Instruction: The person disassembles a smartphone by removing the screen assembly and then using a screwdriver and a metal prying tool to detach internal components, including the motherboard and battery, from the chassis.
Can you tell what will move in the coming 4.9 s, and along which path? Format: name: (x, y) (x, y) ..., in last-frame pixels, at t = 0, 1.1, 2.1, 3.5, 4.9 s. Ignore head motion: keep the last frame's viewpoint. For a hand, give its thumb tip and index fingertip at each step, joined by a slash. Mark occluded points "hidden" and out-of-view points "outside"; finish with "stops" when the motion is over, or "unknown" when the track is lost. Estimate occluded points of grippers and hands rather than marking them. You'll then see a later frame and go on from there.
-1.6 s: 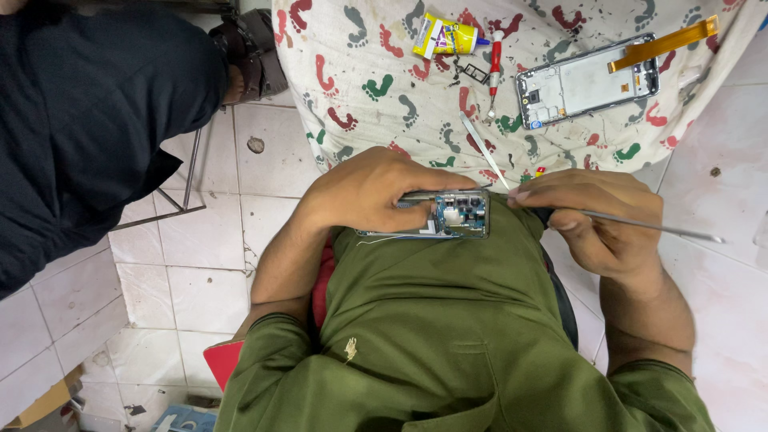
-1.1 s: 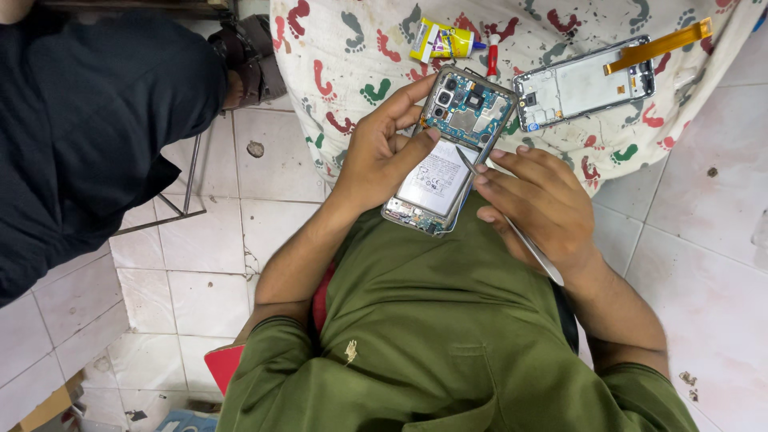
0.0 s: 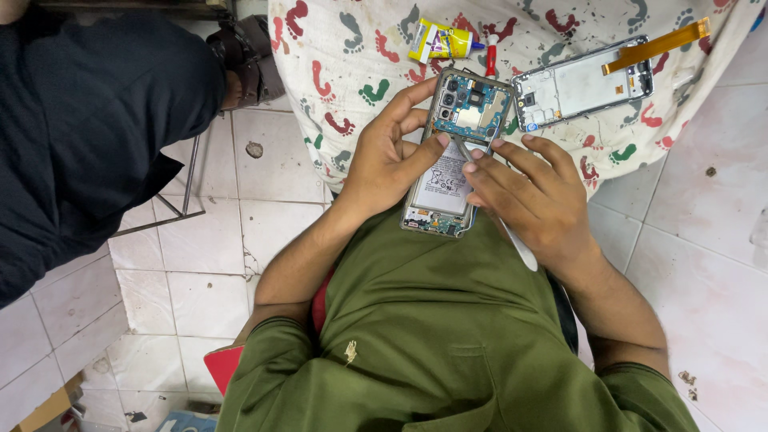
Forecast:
opened smartphone chassis with battery: (456, 154) (447, 157) (423, 134) (403, 117) (439, 115)
metal scalpel prying tool: (499, 209) (542, 150) (523, 101) (525, 219) (560, 149)
blue-green motherboard: (470, 109) (462, 115) (495, 54) (491, 64) (491, 64)
small charging port circuit board: (434, 223) (426, 221) (414, 197) (432, 184) (515, 127)
left hand: (443, 140)/(441, 79) (446, 140)/(439, 65) (424, 118)/(399, 52) (344, 86)/(432, 69) (330, 134)/(371, 49)
right hand: (467, 196)/(469, 168) (502, 150)/(514, 136) (517, 63)/(517, 53) (481, 203)/(477, 182) (521, 135)/(517, 105)

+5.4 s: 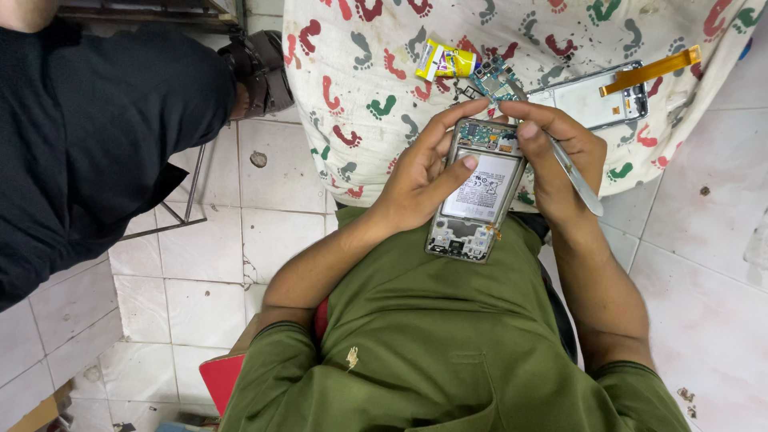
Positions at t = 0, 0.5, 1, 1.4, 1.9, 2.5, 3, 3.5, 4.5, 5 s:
opened smartphone chassis with battery: (478, 188) (478, 198) (475, 197) (476, 197) (473, 199) (474, 198) (476, 200) (476, 203) (478, 219) (478, 220)
metal scalpel prying tool: (559, 154) (567, 210) (569, 209) (572, 222) (538, 239) (530, 228) (601, 221) (598, 221) (614, 207) (609, 208)
small charging port circuit board: (482, 137) (476, 156) (472, 151) (477, 154) (474, 157) (475, 152) (474, 162) (473, 165) (466, 196) (466, 198)
left hand: (475, 162)/(482, 102) (465, 173)/(480, 134) (462, 164)/(478, 129) (459, 173)/(483, 129) (455, 159)/(480, 134) (457, 165)/(479, 127) (456, 170)/(478, 135) (456, 175)/(477, 139) (466, 204)/(471, 178) (466, 206)/(471, 181)
right hand: (523, 124)/(510, 106) (537, 182)/(544, 139) (557, 179)/(560, 121) (547, 219)/(546, 185) (510, 219)/(526, 194) (491, 194)/(521, 180) (540, 199)/(545, 187) (528, 191)/(531, 182) (526, 210)/(547, 206) (525, 214)/(544, 211)

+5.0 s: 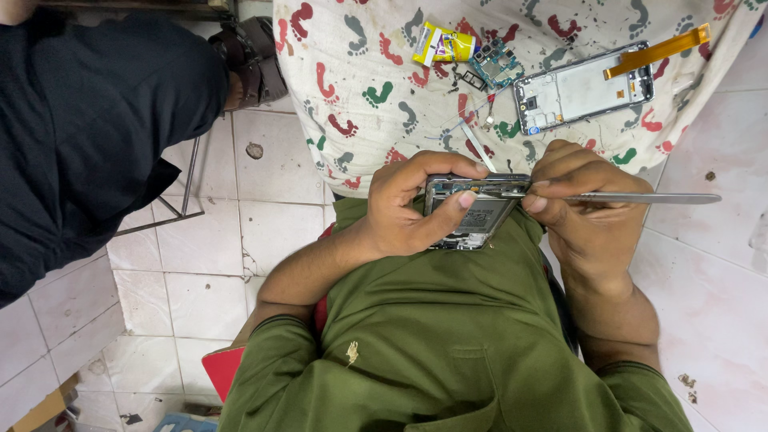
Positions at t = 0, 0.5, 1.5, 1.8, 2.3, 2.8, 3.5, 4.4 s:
opened smartphone chassis with battery: (476, 210) (475, 205) (463, 196) (465, 194) (465, 203) (468, 207) stops
metal scalpel prying tool: (614, 197) (606, 217) (567, 237) (556, 252) (599, 207) (607, 203) (606, 209) (597, 200)
small charging port circuit board: (464, 187) (463, 175) (453, 155) (456, 159) (453, 176) (455, 181) stops
left hand: (464, 195)/(470, 169) (461, 185)/(467, 153) (450, 169)/(455, 136) (458, 172)/(458, 137) (453, 187)/(457, 156) (455, 191)/(459, 162) stops
right hand: (525, 203)/(546, 200) (552, 207)/(554, 193) (521, 212)/(557, 210) (522, 231)/(527, 213) (544, 196)/(572, 192) (552, 194)/(578, 189) (560, 196)/(590, 194) (558, 191)/(577, 198)

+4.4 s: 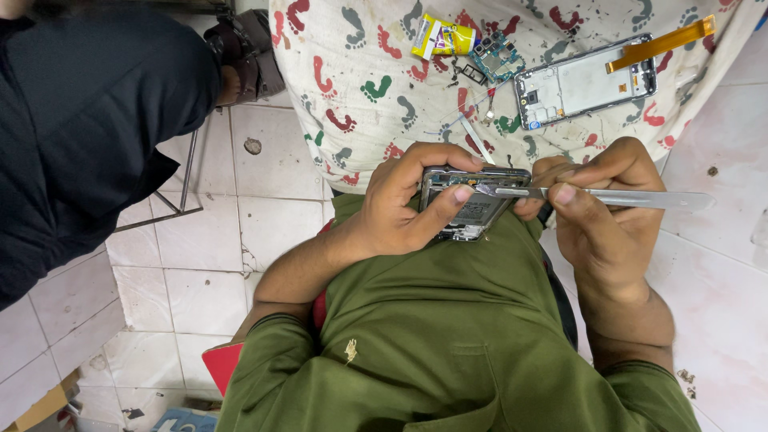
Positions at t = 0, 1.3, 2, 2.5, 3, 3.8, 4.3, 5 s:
opened smartphone chassis with battery: (473, 204) (473, 202) (476, 199) (475, 195) (463, 177) (468, 178) (466, 178) (454, 173)
metal scalpel prying tool: (602, 197) (609, 194) (601, 177) (606, 192) (552, 222) (483, 224) (481, 209) (516, 228)
small charging port circuit board: (460, 180) (461, 176) (464, 173) (465, 166) (460, 129) (463, 131) (461, 129) (450, 102)
left hand: (461, 191)/(465, 161) (475, 192)/(465, 153) (478, 187)/(467, 144) (478, 188)/(467, 136) (463, 162)/(463, 95) (439, 165)/(465, 103) (455, 147)/(468, 101) (438, 96)/(446, 107)
right hand: (562, 187)/(582, 194) (553, 191)/(578, 187) (560, 176)/(582, 175) (561, 187)/(584, 177) (517, 213)/(531, 198) (471, 205)/(475, 202) (471, 197)/(465, 186) (480, 233)/(481, 205)

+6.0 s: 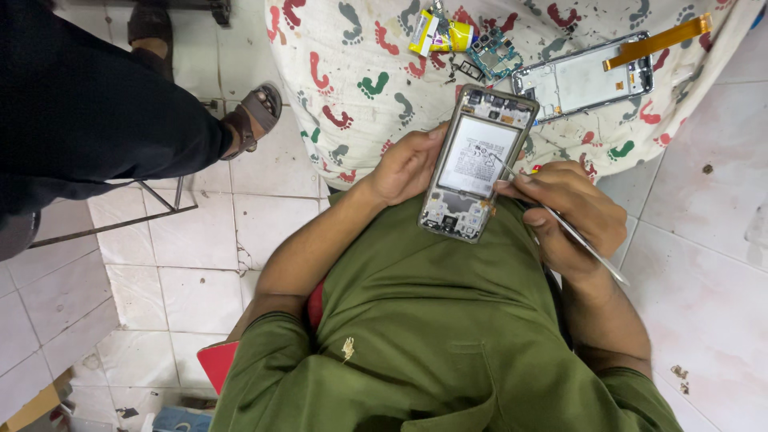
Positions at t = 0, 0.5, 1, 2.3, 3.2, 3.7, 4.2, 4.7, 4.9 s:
opened smartphone chassis with battery: (478, 163) (432, 107) (438, 134) (443, 131) (405, 99) (434, 137) (442, 142) (458, 153) (457, 153)
metal scalpel prying tool: (562, 222) (526, 227) (509, 208) (507, 183) (483, 214) (485, 221) (493, 227) (499, 207) (498, 206)
left hand: (437, 133)/(483, 124) (386, 88)/(467, 79) (397, 142)/(476, 101) (400, 128)/(468, 112) (346, 83)/(435, 65) (379, 115)/(452, 88) (394, 114)/(455, 114) (411, 118)/(417, 154) (401, 135)/(416, 126)
right hand: (524, 208)/(527, 176) (475, 207)/(470, 187) (463, 200)/(468, 187) (464, 180)/(466, 171) (469, 215)/(471, 192) (473, 223)/(471, 206) (470, 223)/(467, 208) (474, 202)/(470, 192) (475, 201)/(469, 192)

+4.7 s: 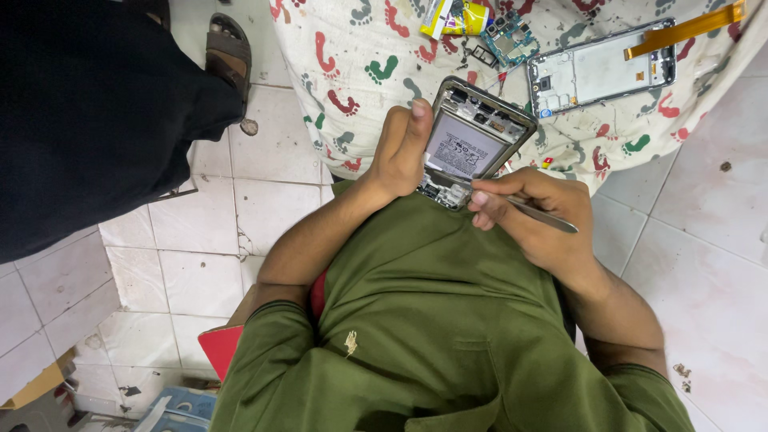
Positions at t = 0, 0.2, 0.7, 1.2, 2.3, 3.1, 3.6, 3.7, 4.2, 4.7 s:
opened smartphone chassis with battery: (468, 144) (468, 143) (470, 135) (472, 140) (471, 126) stops
metal scalpel prying tool: (510, 202) (509, 200) (491, 227) (510, 195) (513, 184) (517, 186) (525, 162) (524, 163) (518, 179) (521, 177)
left hand: (421, 106)/(425, 144) (410, 124)/(425, 114) (405, 98)/(459, 131) (402, 110)/(438, 146) (403, 84)/(467, 112) (406, 78)/(466, 91) (412, 86)/(454, 107) (421, 83)/(446, 118) (428, 81)/(462, 117) (431, 81)/(461, 119)
right hand: (484, 195)/(480, 185) (485, 195)/(479, 185) (469, 222)/(466, 205) (487, 186)/(480, 181) (488, 189)/(480, 172) (489, 197)/(484, 176) (508, 157)/(492, 157) (507, 155)/(492, 157) (489, 187)/(480, 170) (491, 186)/(482, 170)

